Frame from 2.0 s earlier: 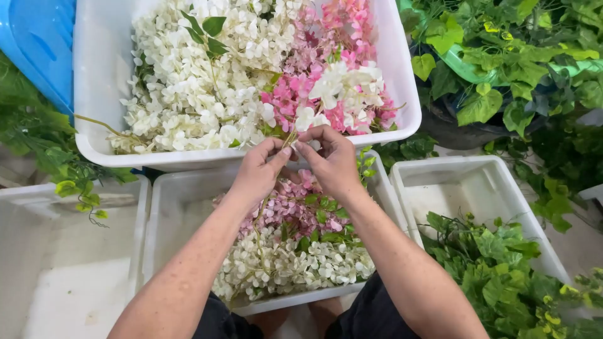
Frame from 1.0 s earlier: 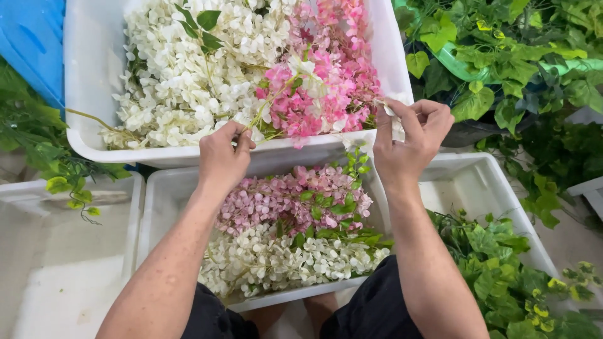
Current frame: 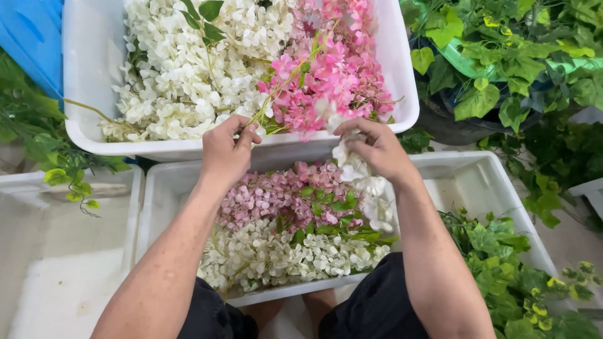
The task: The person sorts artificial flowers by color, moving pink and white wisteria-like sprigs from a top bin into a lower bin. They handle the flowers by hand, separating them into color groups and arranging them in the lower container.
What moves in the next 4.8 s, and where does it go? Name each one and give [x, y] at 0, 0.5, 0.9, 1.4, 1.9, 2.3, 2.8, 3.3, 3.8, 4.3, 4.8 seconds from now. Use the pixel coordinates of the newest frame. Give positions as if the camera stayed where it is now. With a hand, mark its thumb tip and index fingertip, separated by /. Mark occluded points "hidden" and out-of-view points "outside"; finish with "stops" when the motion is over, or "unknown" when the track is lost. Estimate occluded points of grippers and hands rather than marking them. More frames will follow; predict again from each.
white wisteria sprig: [356, 165] [311, 258] hidden hidden hidden hidden hidden hidden hidden hidden hidden
bright pink wisteria sprig with green leaves: [306, 92] [314, 93] [313, 89] [307, 71] [327, 74] [318, 75] [313, 76] [315, 72] [322, 71] [321, 73] [315, 76]
left hand: [247, 128]/[257, 134] [267, 134]/[276, 141] [275, 137]/[278, 152] [274, 132]/[284, 145] [290, 140]/[295, 160] [275, 132]/[283, 141] [263, 130]/[270, 140] [263, 127]/[271, 137] [259, 120]/[271, 133] [269, 136]/[282, 140] [298, 139]/[281, 117]
right hand: [350, 148]/[338, 134] [307, 149]/[313, 125] [307, 129]/[306, 119] [305, 129]/[305, 112] [312, 131]/[332, 96] [339, 113]/[343, 101] [336, 110]/[338, 102] [314, 114]/[329, 100] [322, 101]/[321, 100] [320, 103]/[320, 103] [302, 119]/[304, 123]

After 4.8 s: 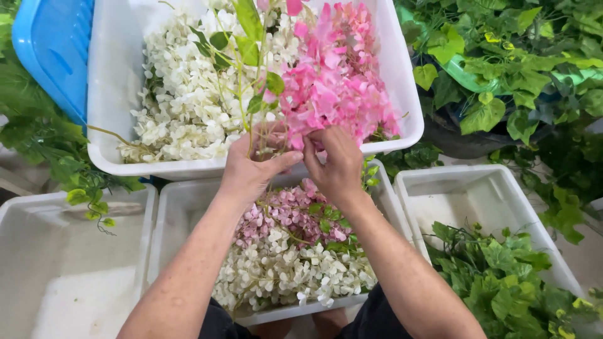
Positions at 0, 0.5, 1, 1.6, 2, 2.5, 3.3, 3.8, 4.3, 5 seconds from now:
bright pink wisteria sprig with green leaves: [316, 94] [324, 91] [329, 95] [324, 91] [314, 96] [312, 83] [284, 95] [288, 91] [304, 97] [299, 102]
left hand: [301, 154]/[285, 133] [293, 135]/[293, 149] [287, 134]/[292, 133] [281, 133]/[283, 136] [258, 126]/[265, 130] [240, 121]/[253, 126] [269, 137]/[251, 141] [266, 149]/[256, 146] [260, 144]/[253, 138] [261, 146]/[256, 144]
right hand: [305, 134]/[306, 138] [315, 129]/[316, 129] [313, 135]/[319, 130] [330, 131]/[323, 133] [347, 125]/[338, 116] [369, 113]/[357, 112] [333, 124]/[354, 104] [346, 107]/[333, 114] [397, 108]/[355, 140] [361, 130]/[350, 121]

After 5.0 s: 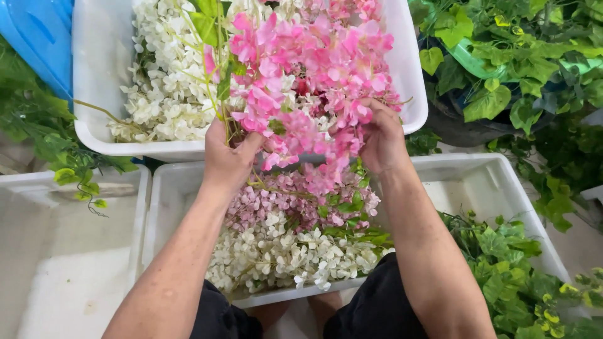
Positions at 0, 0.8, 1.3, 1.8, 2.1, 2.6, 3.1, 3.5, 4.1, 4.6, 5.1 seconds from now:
bright pink wisteria sprig with green leaves: [301, 85] [282, 110] [301, 96] [298, 118] [308, 119] [325, 133] [338, 130] [317, 125] [310, 131] [320, 125] [320, 101]
left hand: [261, 131]/[255, 128] [280, 149]/[272, 131] [267, 143]/[262, 126] [268, 133]/[258, 131] [278, 145]/[260, 150] [301, 160]/[283, 174] [267, 138]/[278, 157] [247, 130]/[267, 139] [246, 136]/[266, 144] [254, 130]/[267, 137] [269, 128]/[274, 133]
right hand: [365, 117]/[354, 107] [310, 130]/[307, 127] [366, 109]/[365, 89] [347, 159]/[345, 166] [345, 177]/[347, 113] [324, 134]/[338, 137] [382, 122]/[380, 119] [332, 170]/[345, 124] [300, 186]/[309, 136] [304, 175]/[299, 156] [302, 141]/[303, 138]

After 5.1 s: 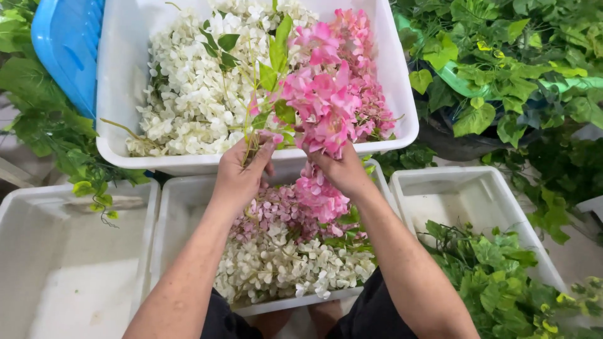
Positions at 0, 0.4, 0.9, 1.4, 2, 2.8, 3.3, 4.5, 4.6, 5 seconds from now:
bright pink wisteria sprig with green leaves: [318, 118] [304, 130] [322, 133] [333, 164] [308, 115] [290, 179] [293, 181] [297, 191] [295, 191] [292, 194]
left hand: [272, 142]/[276, 147] [286, 143]/[282, 136] [319, 204]/[287, 128] [304, 225]/[312, 206] [250, 165]/[255, 140] [275, 161]/[273, 163] [275, 162]/[271, 171] [266, 199]/[275, 183] [275, 204]/[275, 180] [282, 205]/[275, 184]
right hand: [302, 154]/[303, 151] [276, 191]/[275, 169] [298, 156]/[300, 139] [342, 143]/[334, 123] [338, 147]/[333, 129] [328, 227]/[314, 187] [331, 195]/[334, 185] [314, 202]/[319, 176] [306, 199]/[315, 172] [304, 201]/[311, 181]

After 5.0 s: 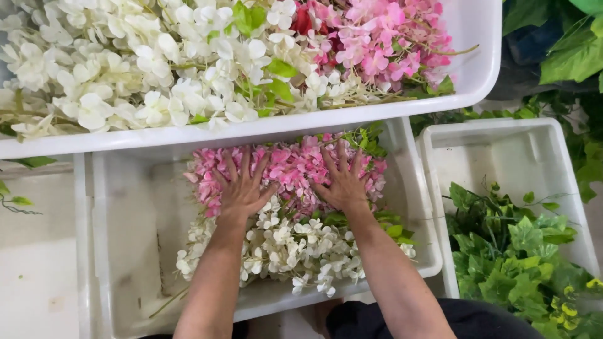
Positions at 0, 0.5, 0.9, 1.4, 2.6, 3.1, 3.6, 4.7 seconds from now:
bright pink wisteria sprig with green leaves: [292, 171] [294, 171] [296, 175] [299, 173] [295, 268] stops
white wisteria sprig: [332, 90] [332, 90] [332, 90] [332, 90] [332, 90] [332, 90] [310, 111] [320, 49]
left hand: [277, 185]/[268, 153] [277, 182]/[270, 157] [277, 186]/[271, 161] [277, 187]/[275, 153] [299, 163]/[279, 98] [262, 155]/[254, 93] [187, 144]/[188, 51] [213, 140]/[135, 33]
right hand: [308, 182]/[320, 151] [309, 180]/[322, 152] [314, 183]/[328, 154] [314, 194]/[334, 151] [326, 196]/[337, 115] [258, 178]/[275, 110] [260, 167]/[269, 109] [434, 83]/[405, 78]

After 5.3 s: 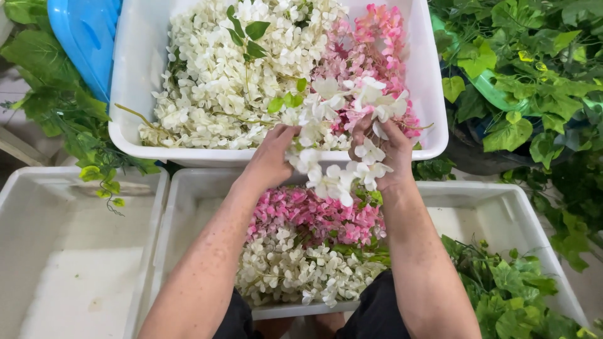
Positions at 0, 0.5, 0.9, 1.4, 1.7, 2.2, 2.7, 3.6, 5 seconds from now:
white wisteria sprig: [349, 127] [346, 131] [340, 109] [344, 128] [340, 124] [333, 165] [337, 206] [321, 258] [322, 261]
left hand: [287, 165]/[301, 131] [296, 163]/[302, 143] [303, 121]/[308, 136] [330, 202]/[322, 166] [303, 172]/[305, 160] [288, 178]/[288, 169] [293, 216]/[299, 184] [290, 259]/[294, 235] [301, 266]/[295, 239]
right hand: [388, 114]/[368, 125] [374, 116]/[356, 128] [374, 119]/[354, 124] [391, 114]/[374, 117] [396, 116]/[386, 117] [383, 183]/[373, 148] [382, 219]/[377, 191] [356, 261]/[349, 240] [351, 257]/[348, 242]

